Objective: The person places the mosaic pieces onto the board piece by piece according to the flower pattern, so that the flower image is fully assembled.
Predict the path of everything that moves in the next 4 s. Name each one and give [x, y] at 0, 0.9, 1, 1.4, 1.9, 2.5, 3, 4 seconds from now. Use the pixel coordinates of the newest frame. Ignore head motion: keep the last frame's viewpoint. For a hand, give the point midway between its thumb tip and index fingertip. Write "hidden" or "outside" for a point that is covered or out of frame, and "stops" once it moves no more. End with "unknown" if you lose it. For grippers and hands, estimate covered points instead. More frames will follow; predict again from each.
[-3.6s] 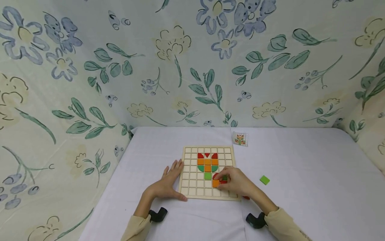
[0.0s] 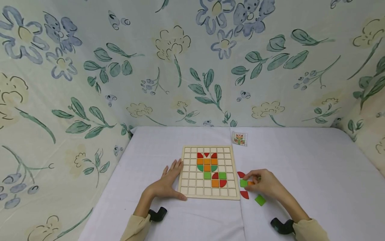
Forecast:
green square tile: [244, 183] [232, 179] [229, 180] [211, 183] [207, 184] stops
right hand: [248, 186] [235, 181] [232, 181] [214, 185] [211, 186] [211, 186] [211, 185] [215, 181]

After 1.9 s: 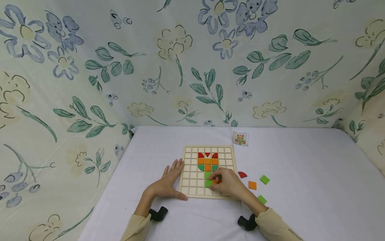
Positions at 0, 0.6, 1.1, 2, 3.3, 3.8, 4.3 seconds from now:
right hand: [212, 186] [212, 186] [212, 185] [216, 181] [269, 181] stops

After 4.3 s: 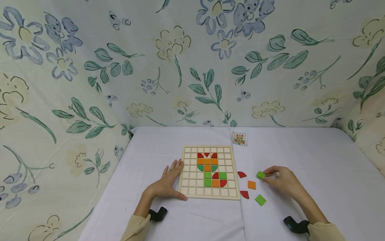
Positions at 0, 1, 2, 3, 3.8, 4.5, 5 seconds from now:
green square tile: [261, 175] [228, 180] [210, 191] stops
right hand: [267, 178] [233, 181] [214, 193] [219, 187] [245, 176] stops

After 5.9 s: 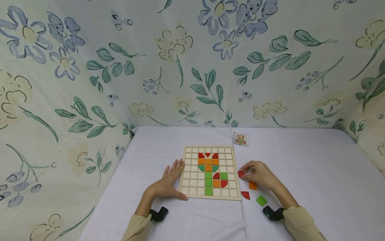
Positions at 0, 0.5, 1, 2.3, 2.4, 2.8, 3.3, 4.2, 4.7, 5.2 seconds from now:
red quarter-circle tile: [241, 174] [241, 173] [242, 172] [204, 175] [204, 175] [202, 175] stops
right hand: [244, 176] [243, 175] [245, 174] [208, 177] [207, 177] [206, 177] [206, 177] [211, 176] [245, 173] [258, 184]

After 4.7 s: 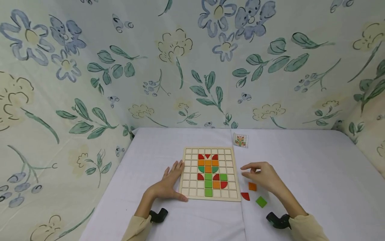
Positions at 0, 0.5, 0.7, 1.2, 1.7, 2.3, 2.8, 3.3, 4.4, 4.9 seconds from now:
green square tile: [261, 202] [261, 202] [261, 202] [260, 200] [254, 194] [255, 189] [235, 177] [204, 176] [195, 176] [194, 176]
right hand: [245, 174] [257, 185] [260, 191] [263, 199] [259, 195] [260, 192] [240, 180] [208, 178] [198, 177] [196, 177]

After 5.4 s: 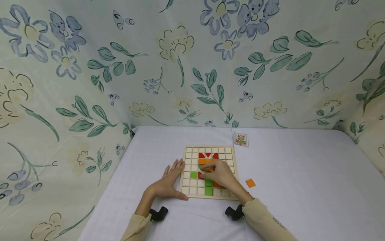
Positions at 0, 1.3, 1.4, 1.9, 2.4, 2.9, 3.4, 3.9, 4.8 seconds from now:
orange square tile: [250, 183] [250, 183] [249, 182] [249, 181] [249, 180] [245, 177] [221, 180] [205, 182] [201, 183]
right hand: [204, 174] [255, 183] [255, 184] [255, 184] [256, 182] [250, 179] [225, 181] [209, 184] [205, 184]

